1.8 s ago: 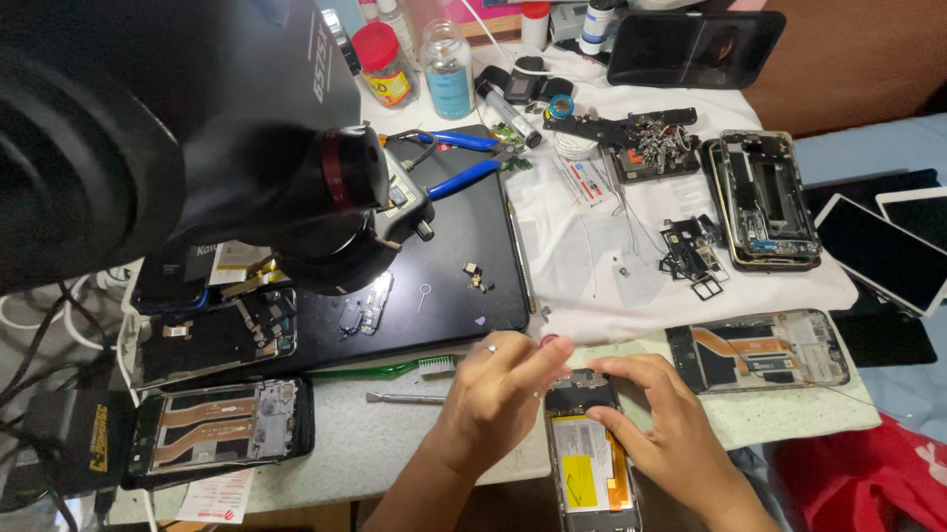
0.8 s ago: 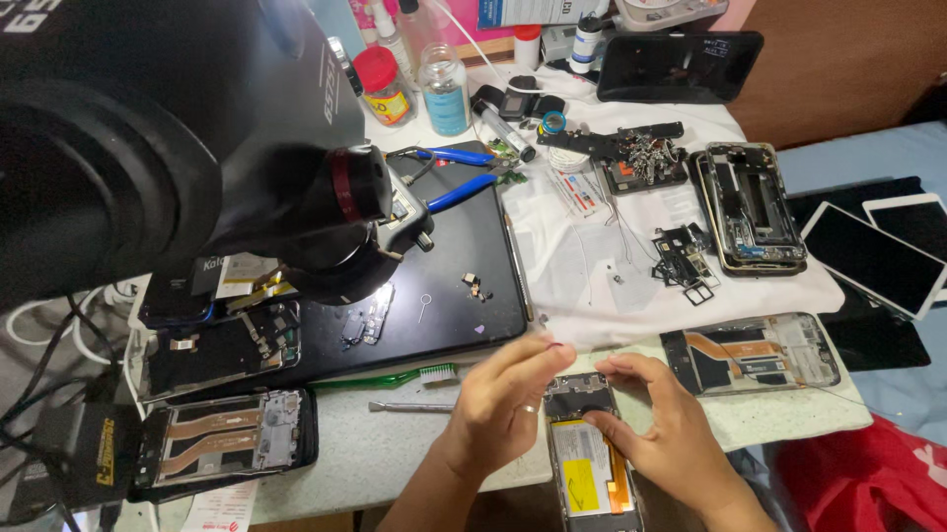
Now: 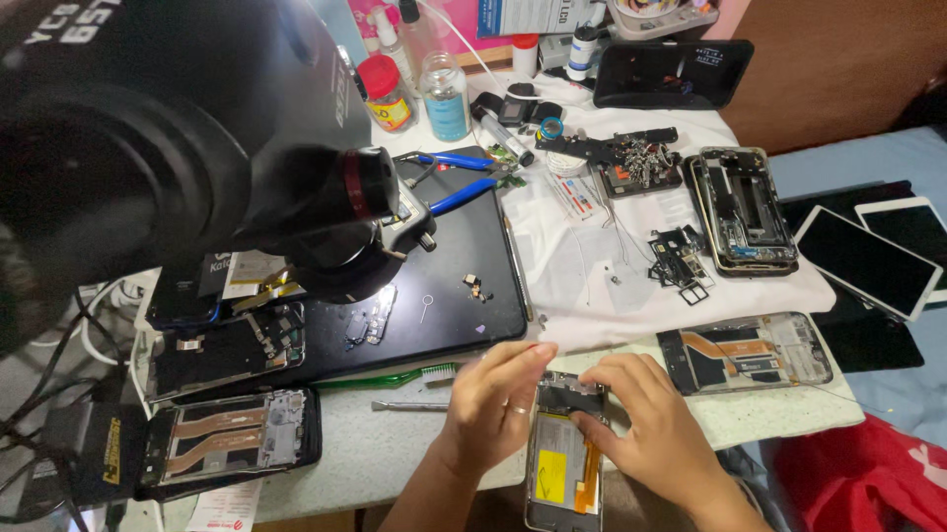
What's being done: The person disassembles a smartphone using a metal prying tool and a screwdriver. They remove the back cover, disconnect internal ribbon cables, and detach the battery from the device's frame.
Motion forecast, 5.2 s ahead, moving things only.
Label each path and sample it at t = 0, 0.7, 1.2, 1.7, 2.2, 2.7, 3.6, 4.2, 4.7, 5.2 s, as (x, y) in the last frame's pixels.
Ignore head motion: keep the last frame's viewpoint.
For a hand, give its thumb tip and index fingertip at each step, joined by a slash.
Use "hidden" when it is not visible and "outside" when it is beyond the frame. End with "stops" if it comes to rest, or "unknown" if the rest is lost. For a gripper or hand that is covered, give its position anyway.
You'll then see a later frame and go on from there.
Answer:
small screwdriver with red cap: hidden hidden (503, 345) (509, 342) (501, 346) (508, 349) (500, 348) (502, 356) (501, 349) (554, 338)
left hand: (542, 369)/(539, 351) (539, 357)/(534, 329) (515, 350)/(482, 325) (520, 346)/(502, 320) (510, 343)/(480, 322) (523, 350)/(498, 325) (522, 361)/(501, 338) (520, 353)/(492, 326) (519, 353)/(490, 324) (561, 354)/(546, 324)
right hand: (578, 421)/(589, 378) (567, 416)/(555, 380) (565, 416)/(555, 379) (565, 414)/(555, 378) (565, 412)/(557, 377) (553, 392)/(559, 374) (536, 374)/(531, 361) (542, 394)/(546, 385) (574, 399)/(585, 368) (571, 417)/(623, 358)

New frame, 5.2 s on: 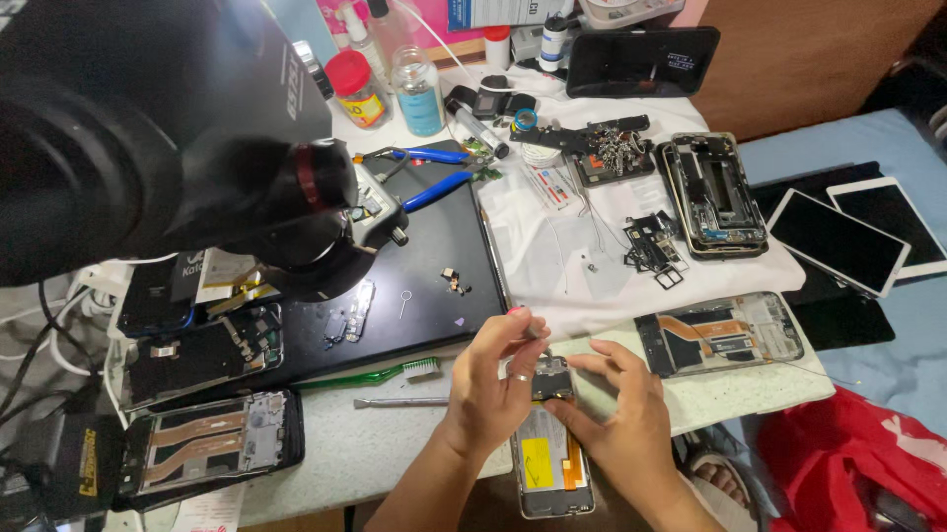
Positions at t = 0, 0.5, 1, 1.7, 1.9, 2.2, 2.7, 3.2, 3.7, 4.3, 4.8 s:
small screwdriver with red cap: (530, 328) (543, 330) (572, 326) hidden hidden hidden hidden hidden hidden (545, 345) (508, 334)
left hand: (538, 344)/(521, 314) (552, 347)/(545, 323) (550, 369)/(582, 322) (571, 344)/(559, 317) (571, 351)/(585, 328) (579, 352)/(588, 325) (548, 356)/(573, 323) (567, 377)/(591, 351) (574, 348)/(565, 324) (548, 360)/(536, 331) (538, 338)/(499, 315)
right hand: (551, 406)/(601, 346) (550, 408)/(574, 359) (552, 405)/(597, 343) (549, 403)/(578, 352) (553, 409)/(591, 349) (555, 410)/(596, 349) (553, 408)/(591, 348) (553, 409)/(595, 351) (549, 406)/(588, 347) stops

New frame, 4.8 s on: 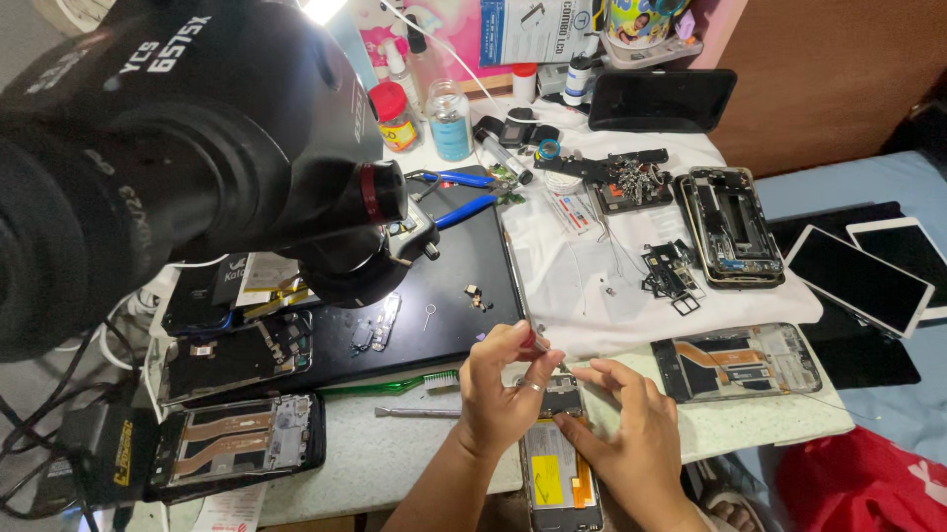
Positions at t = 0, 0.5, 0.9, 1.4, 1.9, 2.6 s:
small screwdriver with red cap: (530, 346) (532, 340) (513, 340) (520, 325) (523, 390) (517, 402)
black motherboard cover plate: (559, 395) (559, 395) (559, 395) (542, 397) (548, 399) (577, 363)
left hand: (558, 352)/(522, 327) (557, 350)/(525, 323) (534, 341)/(506, 318) (517, 348)/(513, 300) (554, 428)/(527, 385) (538, 453)/(525, 390)
right hand: (562, 418)/(599, 363) (561, 418)/(596, 363) (568, 422)/(561, 364) (559, 424)/(550, 385) (566, 414)/(553, 378) (601, 377)/(595, 353)

